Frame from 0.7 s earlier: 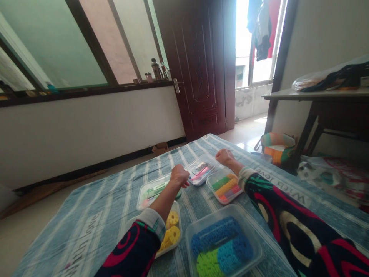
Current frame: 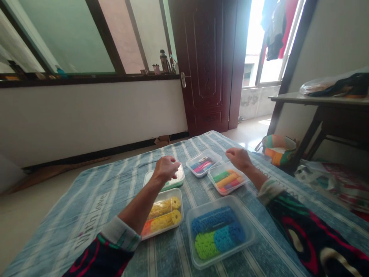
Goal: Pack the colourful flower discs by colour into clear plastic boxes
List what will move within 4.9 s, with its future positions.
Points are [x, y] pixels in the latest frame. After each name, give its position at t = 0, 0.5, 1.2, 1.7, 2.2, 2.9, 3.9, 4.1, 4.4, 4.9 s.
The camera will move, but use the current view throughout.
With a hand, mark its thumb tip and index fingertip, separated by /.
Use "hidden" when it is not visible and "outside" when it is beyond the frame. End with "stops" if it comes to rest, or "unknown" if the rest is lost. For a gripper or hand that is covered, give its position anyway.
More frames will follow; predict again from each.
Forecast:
large clear plastic lid: [220, 228] [220, 228] [220, 228] [222, 226] [222, 226] [224, 193] [226, 183] [229, 183] [249, 190] [290, 207]
left hand: [180, 165]/[177, 163] [137, 197]/[137, 196] [188, 211]/[188, 209] [194, 223]/[192, 215] [194, 224]/[189, 208] [201, 192]/[198, 182] [216, 180]/[214, 185] [211, 179]/[209, 182] [217, 183]/[215, 185] [160, 198]/[159, 193]
right hand: [228, 155]/[226, 156] [252, 177]/[250, 176] [234, 195]/[233, 198] [233, 201]/[231, 199] [234, 200]/[232, 198] [239, 173]/[240, 176] [241, 165]/[242, 168] [242, 163]/[245, 159] [265, 172]/[264, 160] [271, 206]/[267, 201]

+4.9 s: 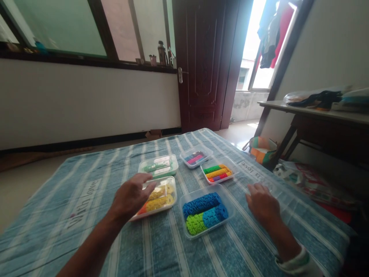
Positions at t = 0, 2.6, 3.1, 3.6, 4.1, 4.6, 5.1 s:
large clear plastic box: [155, 200] [155, 200] [155, 200] [155, 200] [155, 200] [155, 200] [147, 205]
large clear plastic lid: [264, 194] [272, 199] stops
small clear plastic lid: [195, 156] [183, 154] [193, 155] [195, 150] [234, 154] [264, 189] [265, 197]
yellow and orange flower discs: [156, 199] [156, 199] [156, 199] [156, 199] [156, 199] [156, 199] [143, 206]
left hand: [155, 183]/[153, 180] [172, 152]/[169, 152] [182, 149]/[179, 150] [182, 149]/[177, 146] [189, 164]/[187, 163] [146, 192]/[146, 188] [134, 197]/[133, 189]
right hand: [249, 193]/[247, 190] [194, 146]/[194, 144] [201, 151]/[201, 147] [203, 141]/[204, 136] [246, 156]/[240, 150] [251, 193]/[249, 193] [182, 191]/[185, 189]

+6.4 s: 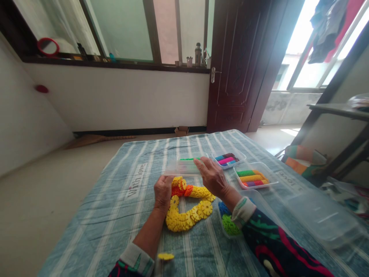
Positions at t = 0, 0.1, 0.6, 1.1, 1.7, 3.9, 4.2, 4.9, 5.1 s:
large clear plastic box: [186, 168] [189, 164] [259, 144] [266, 152] [292, 161] [271, 171] stops
medium clear plastic box: [254, 178] [254, 178] [254, 178] [254, 178] [251, 174] [186, 168] [185, 167] [286, 158] [300, 158]
green, orange and red flower discs: [252, 178] [252, 178] [252, 178] [252, 178] [251, 173] [187, 184] [191, 188] stops
right hand: [203, 169]/[193, 162] [206, 165]/[197, 157] [269, 160]/[265, 156] [282, 164]/[270, 168] [306, 173]/[297, 174] [199, 168]/[203, 163] [204, 167]/[201, 162] [275, 155]/[278, 157] [303, 158]/[316, 163]

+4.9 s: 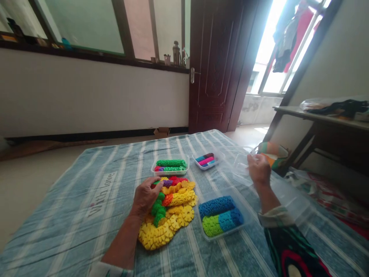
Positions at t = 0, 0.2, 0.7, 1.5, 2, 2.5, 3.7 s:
large clear plastic box: [222, 216] [222, 216] [222, 216] [220, 218] [182, 175] [164, 180] [271, 155]
medium clear plastic box: [258, 157] [269, 156] [266, 163] [264, 165] stops
blue and lime flower discs: [221, 216] [221, 216] [221, 216] [218, 215] [182, 174] [165, 195] [162, 214]
left hand: [162, 182]/[162, 181] [162, 182]/[162, 181] [161, 185]/[160, 182] [158, 182]/[158, 182] [141, 185]/[140, 190] [142, 180]/[152, 186] [151, 186]/[151, 187]
right hand: [249, 154]/[252, 156] [271, 156]/[281, 159] [256, 164]/[265, 157] [228, 189]/[225, 190] [201, 167]/[198, 161] [185, 171]/[176, 164] [268, 155]/[267, 146]

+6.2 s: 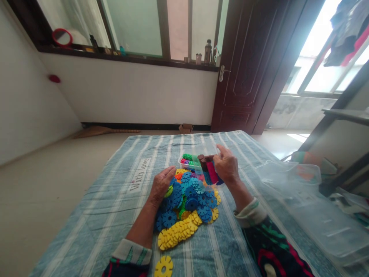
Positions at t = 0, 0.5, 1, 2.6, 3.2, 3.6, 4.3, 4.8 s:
small clear plastic box: [212, 169] [191, 168] [185, 163] [248, 160] [248, 160] [248, 160] [248, 160] hidden
medium clear plastic box: [193, 162] hidden hidden [197, 161] [191, 164] [197, 158] [258, 141] [275, 146]
pink, brown and blue flower discs: [212, 170] [192, 175] [190, 208] [190, 208] [190, 208] hidden hidden hidden
mostly green flower discs: [191, 162] [191, 162] [191, 162] [197, 159] [190, 186] [193, 196] stops
left hand: [176, 170]/[176, 167] [175, 165]/[179, 165] [178, 168]/[183, 171] [177, 172]/[177, 169] [174, 167]/[178, 168] [176, 171]/[178, 170] [174, 170]/[174, 170] [173, 169]/[172, 169]
right hand: [217, 155]/[216, 145] [188, 156]/[188, 150] [187, 157]/[184, 147] [213, 159]/[211, 154] [213, 174]/[207, 157] [219, 171]/[216, 151] [270, 139]/[271, 131] [261, 139]/[262, 133]

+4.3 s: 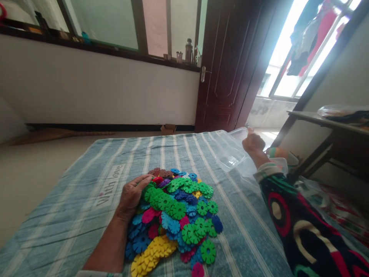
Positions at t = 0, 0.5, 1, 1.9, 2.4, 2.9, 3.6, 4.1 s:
medium clear plastic box: [238, 141] [253, 145] hidden hidden hidden hidden hidden hidden
blue and lime flower discs: [164, 225] [164, 225] [164, 225] [164, 225] [164, 225] [172, 228] hidden hidden
mostly green flower discs: [175, 203] [175, 203] [175, 203] [175, 203] [175, 203] [170, 209] [166, 182] [165, 178]
left hand: [153, 178]/[153, 178] [151, 177]/[151, 177] [151, 177]/[150, 177] [151, 178]/[151, 177] [150, 183]/[152, 179] [147, 197]/[140, 193] [171, 175]/[167, 174] [169, 173]/[167, 170]
right hand: [248, 139]/[248, 132] [240, 139]/[241, 133] [214, 161]/[212, 162] [227, 153]/[226, 153] [188, 180]/[191, 173] [182, 182]/[189, 174] [173, 186]/[180, 171] [146, 212]/[148, 190]

